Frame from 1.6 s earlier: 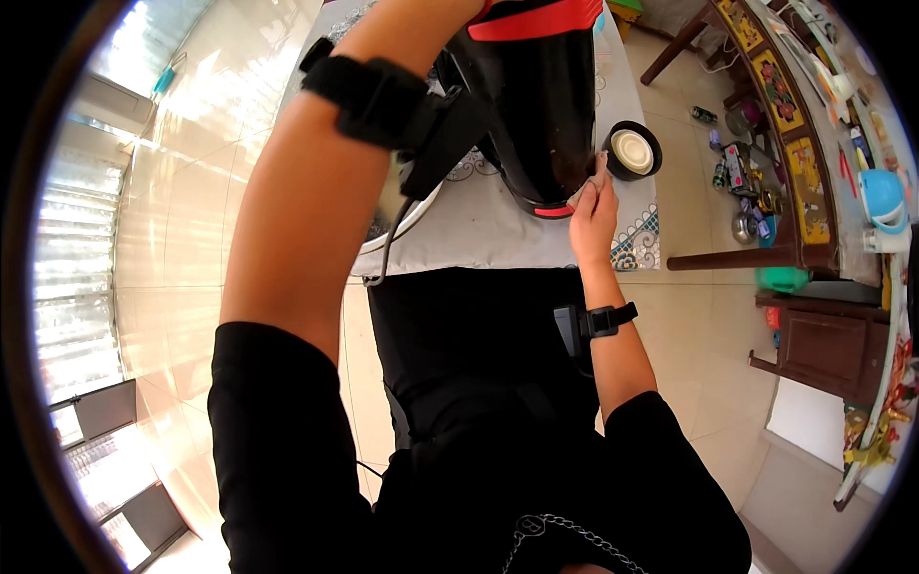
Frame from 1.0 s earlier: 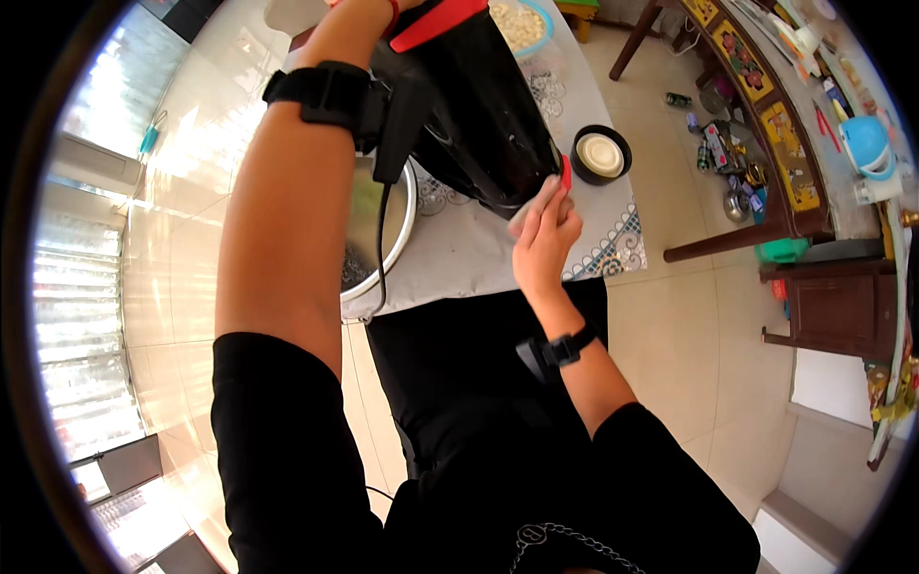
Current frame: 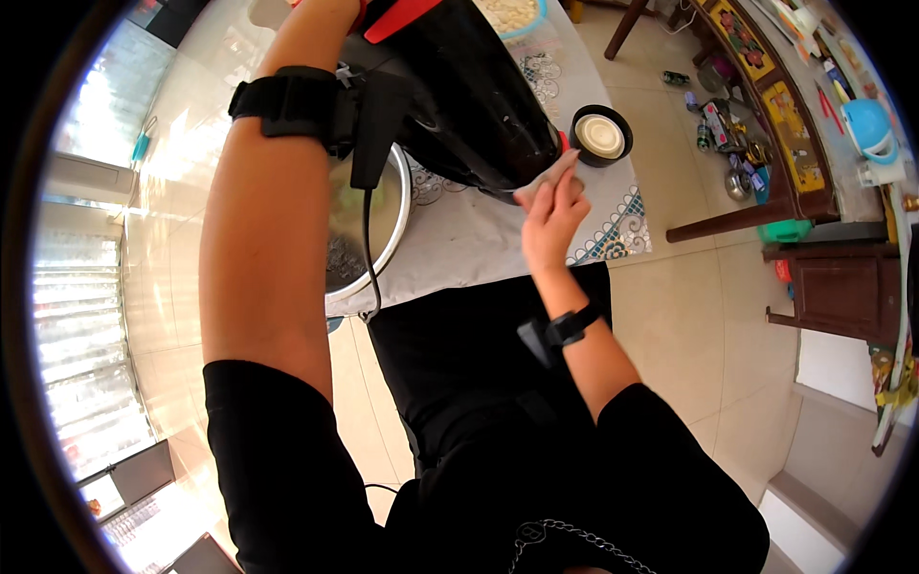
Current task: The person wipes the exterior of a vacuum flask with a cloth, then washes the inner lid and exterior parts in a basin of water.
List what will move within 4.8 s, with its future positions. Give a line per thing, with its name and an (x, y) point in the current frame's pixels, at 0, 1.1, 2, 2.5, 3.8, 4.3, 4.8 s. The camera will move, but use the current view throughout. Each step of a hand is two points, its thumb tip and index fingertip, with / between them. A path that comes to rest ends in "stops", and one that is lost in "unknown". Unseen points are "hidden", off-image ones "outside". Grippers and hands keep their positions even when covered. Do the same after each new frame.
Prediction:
black and red vacuum flask: (459, 89) (471, 87) (480, 87) (472, 93) (470, 84) (504, 95) (534, 108)
pinkish-brown wiping cloth: (546, 177) (552, 174) (570, 163) (560, 135) (596, 221) stops
cream inner lid with red button: (600, 135) (600, 135) (600, 135) (600, 135) (600, 135) (584, 128) (578, 128)
left hand: outside outside outside outside outside outside/(463, 3) (601, 38)/(528, 43)
right hand: (542, 187)/(568, 163) (550, 182)/(567, 159) (569, 163)/(570, 152) (561, 135)/(546, 140) (625, 147)/(640, 136) (577, 145)/(590, 139) (580, 149)/(582, 139)

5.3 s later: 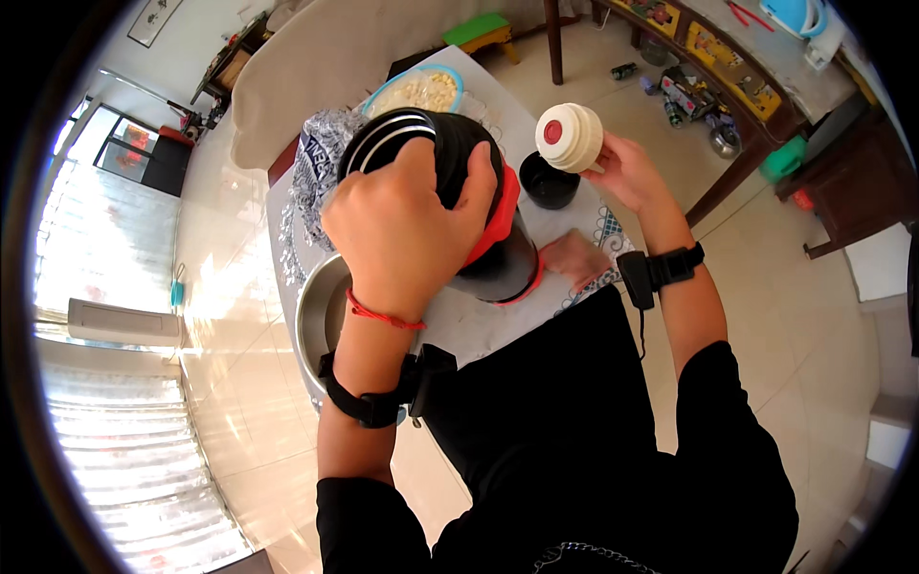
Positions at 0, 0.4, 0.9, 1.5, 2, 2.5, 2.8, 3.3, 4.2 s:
black and red vacuum flask: (471, 208) (457, 225) (457, 225) (457, 225) (457, 225) (457, 225) (457, 225) (467, 226) (469, 188)
cream inner lid with red button: (569, 138) (561, 67) (184, 262) (283, 299) (361, 141) (371, 130) (376, 156) (342, 179) (308, 327)
left hand: (472, 156)/(425, 196) (443, 147)/(367, 96) (181, 250)/(172, 207) (300, 293)/(267, 275) (410, 172)/(348, 91) (444, 165)/(342, 83) (445, 233)/(337, 96) (471, 261)/(367, 138) (264, 338)/(304, 275)
right hand: (603, 131)/(581, 131) (630, 56)/(576, 45) (208, 134)/(211, 151) (479, 8)/(446, 24) (554, 34)/(523, 44) (454, 47)/(438, 56) (416, 83)/(404, 60) (438, 186)/(339, 116) (360, 373)/(291, 315)

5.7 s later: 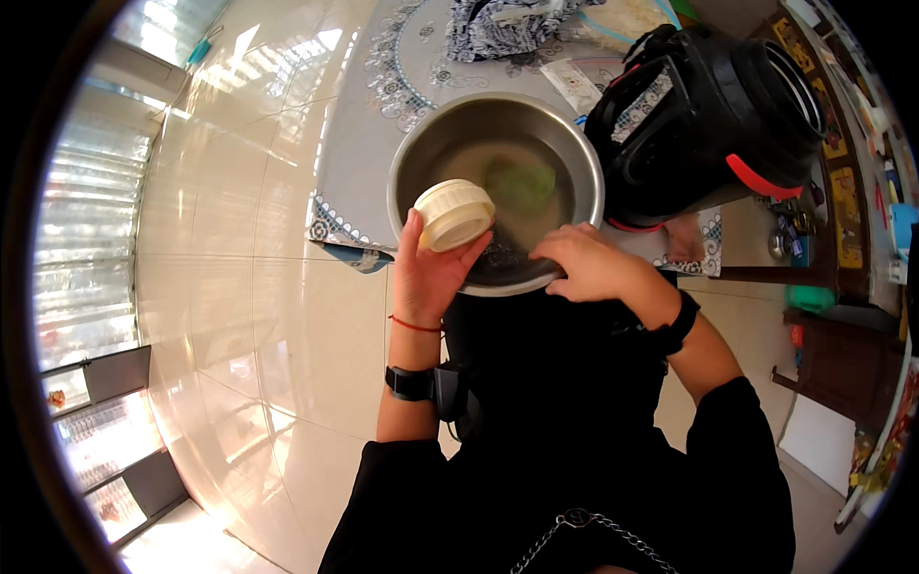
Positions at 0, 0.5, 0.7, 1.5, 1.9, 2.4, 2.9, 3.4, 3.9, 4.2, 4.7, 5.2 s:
cream inner lid with red button: (454, 214) (457, 209) (457, 209) (469, 212) (483, 210) (479, 199) (492, 194) (485, 213) (489, 210) (487, 215) (482, 227) (480, 217)
green sponge: (518, 184) (505, 171) (513, 186) (468, 178) (485, 180) (526, 189) (545, 205) (517, 221) (506, 189) (498, 181) (494, 179) (530, 194)
left hand: (409, 211)/(452, 194) (405, 206)/(456, 186) (401, 206)/(463, 183) (476, 204)/(467, 191) (459, 194)/(486, 181) (458, 200)/(488, 178) (532, 231)/(459, 171) (440, 183)/(461, 183) (453, 184)/(469, 179) (450, 189)/(466, 183) (447, 197)/(465, 192) (425, 185)/(459, 178)
right hand: (555, 290)/(536, 258) (527, 214)/(497, 173) (539, 208)/(513, 180) (479, 182)/(472, 177) (493, 187)/(476, 179) (527, 158)/(511, 165) (532, 165)/(512, 169) (519, 176)/(499, 174) (505, 176)/(502, 188) (496, 177)/(500, 178) (486, 178)/(493, 190) (515, 181)/(528, 185)

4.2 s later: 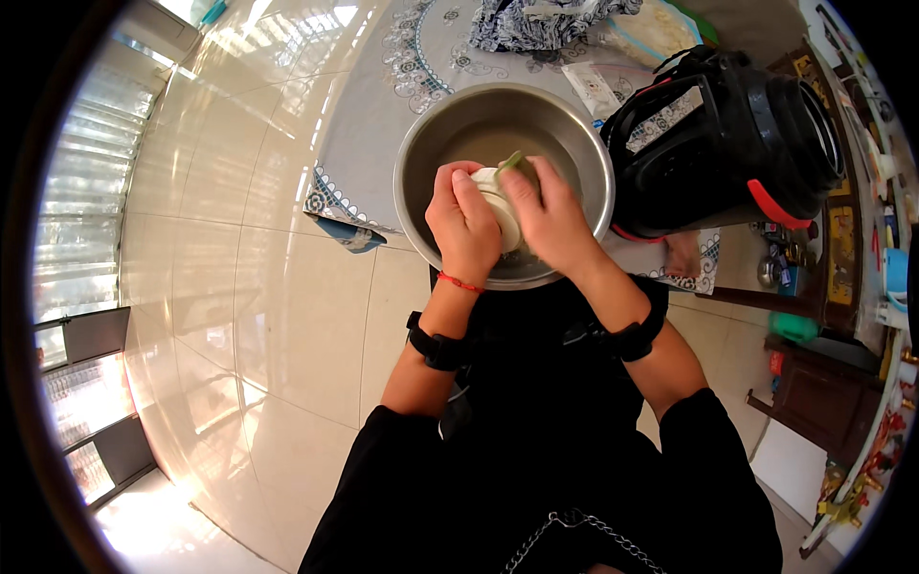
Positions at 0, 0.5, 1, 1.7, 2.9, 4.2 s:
green sponge: (517, 172) (501, 172) (533, 191) (528, 163) (521, 165) (515, 196)
left hand: (460, 175)/(476, 171) (456, 183)/(473, 180) (435, 168)/(470, 165) (465, 139)/(465, 143) (475, 167)/(494, 176) (449, 165)/(481, 176)
right hand: (509, 169)/(511, 171) (498, 169)/(502, 182) (520, 177)/(531, 182) (527, 159)/(518, 155) (531, 158)/(520, 173) (499, 181)/(492, 168)

